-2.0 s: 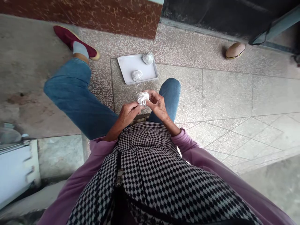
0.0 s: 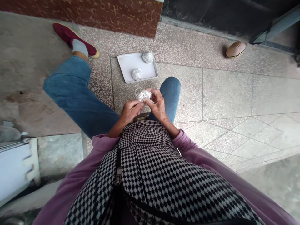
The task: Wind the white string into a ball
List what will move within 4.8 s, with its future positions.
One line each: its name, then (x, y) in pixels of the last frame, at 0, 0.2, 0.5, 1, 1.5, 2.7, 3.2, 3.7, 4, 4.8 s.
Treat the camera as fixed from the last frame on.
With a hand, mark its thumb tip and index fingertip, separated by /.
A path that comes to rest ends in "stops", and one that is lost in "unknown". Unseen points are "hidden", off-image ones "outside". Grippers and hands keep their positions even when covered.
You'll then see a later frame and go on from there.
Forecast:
white string ball wound on a small stick: (144, 96) (144, 99) (143, 105) (140, 113) (135, 110) (142, 95) (143, 107) (143, 100) (145, 99) (140, 96)
left hand: (145, 103)/(141, 109) (143, 106)/(141, 109) (138, 103)/(138, 106) (141, 103)/(136, 107) (140, 100)/(135, 105) (144, 103)/(140, 107) (140, 102)/(138, 103) (145, 103)/(140, 108) (145, 106)/(142, 108) (143, 104)/(138, 106)
right hand: (139, 98)/(142, 92) (144, 101)/(141, 97) (143, 108)/(139, 105) (140, 117)/(135, 103) (132, 112)/(131, 105) (140, 98)/(142, 88) (145, 109)/(141, 106) (141, 102)/(143, 91) (146, 103)/(143, 97) (138, 98)/(143, 92)

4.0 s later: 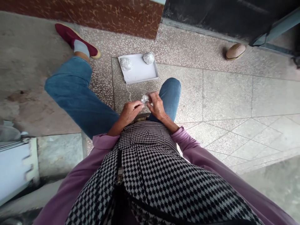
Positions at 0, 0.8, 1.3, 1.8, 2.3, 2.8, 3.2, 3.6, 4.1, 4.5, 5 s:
white string ball wound on a small stick: (145, 99) (141, 96) (141, 109) (137, 111) (144, 97) (140, 109) (143, 96) (141, 109) (143, 99) (143, 110) (146, 99)
left hand: (145, 107)/(142, 108) (144, 105)/(139, 107) (139, 105)/(136, 105) (140, 100)/(134, 102) (143, 106)/(140, 107) (142, 102)/(136, 106) (144, 107)/(142, 108) (142, 101)/(138, 105) (144, 106)/(141, 110) (141, 104)/(138, 107) (150, 106)/(144, 110)
right hand: (147, 103)/(144, 98) (139, 98)/(144, 92) (144, 110)/(142, 107) (138, 113)/(139, 102) (144, 99)/(143, 94) (139, 111)/(142, 101) (145, 99)/(145, 95) (139, 111)/(143, 105) (146, 101)/(144, 96) (145, 111)/(143, 107) (144, 99)/(149, 95)

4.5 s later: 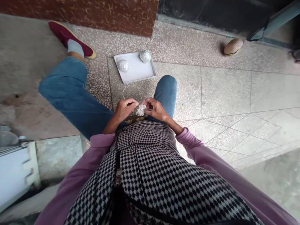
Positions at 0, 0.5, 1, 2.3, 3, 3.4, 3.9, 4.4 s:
white string ball wound on a small stick: (141, 110) (143, 99) (144, 105) (135, 112) (134, 110) (138, 116) (134, 111) (126, 105)
left hand: (139, 104)/(136, 107) (147, 105)/(142, 110) (139, 104)/(137, 107) (138, 103)/(131, 102) (138, 111)/(135, 111) (141, 115)/(135, 121) (136, 114)/(132, 112) (130, 107)/(122, 106)
right hand: (144, 111)/(141, 106) (141, 99)/(147, 95) (146, 107)/(146, 102) (134, 114)/(136, 106) (137, 114)/(131, 108) (135, 104)/(137, 107) (130, 108)/(137, 113) (128, 114)/(130, 116)

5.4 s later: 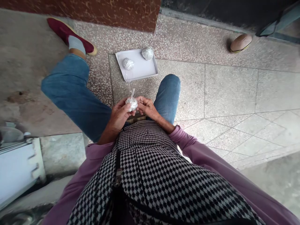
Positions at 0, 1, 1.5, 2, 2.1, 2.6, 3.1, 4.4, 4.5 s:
white string ball wound on a small stick: (132, 104) (132, 102) (125, 98) (132, 107) (133, 108) (133, 107) (130, 103) (130, 106) (134, 110)
left hand: (132, 103)/(132, 101) (135, 107)/(128, 100) (130, 102)/(124, 97) (136, 112)/(128, 97) (136, 113)/(129, 95) (136, 113)/(134, 99) (132, 108)/(130, 98) (133, 111)/(130, 105) (134, 113)/(133, 108)
right hand: (128, 103)/(134, 105) (129, 103)/(130, 104) (129, 108)/(132, 110) (129, 106)/(131, 109) (130, 105)/(132, 109) (137, 103)/(137, 107) (130, 108)/(139, 113) (130, 106)/(135, 110) (128, 104)/(136, 108)

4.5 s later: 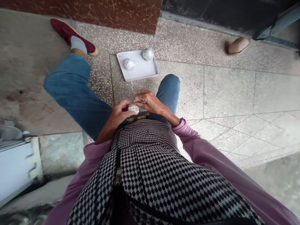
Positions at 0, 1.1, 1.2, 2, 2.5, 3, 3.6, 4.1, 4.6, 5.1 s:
white string ball wound on a small stick: (134, 109) (134, 113) (132, 111) (130, 115) (129, 118) (136, 113) (147, 97) (141, 115) (144, 103) (152, 99)
left hand: (134, 113)/(133, 107) (133, 118)/(132, 111) (131, 117)/(130, 108) unknown
right hand: (128, 103)/(136, 108) (124, 105)/(134, 108) (124, 102)/(134, 106) (130, 110)/(130, 113) (124, 110)/(132, 113) (134, 119)/(129, 110) (140, 104)/(144, 92) (142, 119)/(137, 115) (142, 111)/(140, 99) (151, 96)/(145, 97)

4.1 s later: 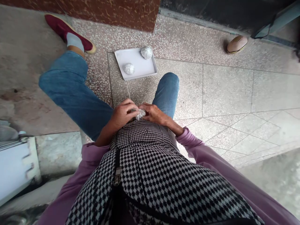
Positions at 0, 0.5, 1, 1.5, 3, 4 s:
white string ball wound on a small stick: (140, 114) (143, 102) (151, 98) (152, 99) (142, 99) (138, 111)
left hand: (139, 112)/(136, 113) (136, 105)/(133, 105) (131, 100)/(132, 100) (139, 103)/(137, 104) (141, 106)/(138, 107) (136, 104)/(133, 106)
right hand: (141, 118)/(136, 114) (142, 110)/(139, 98) (151, 95)/(144, 96) (152, 93)/(146, 97) (134, 106)/(139, 94) (136, 117)/(133, 106)

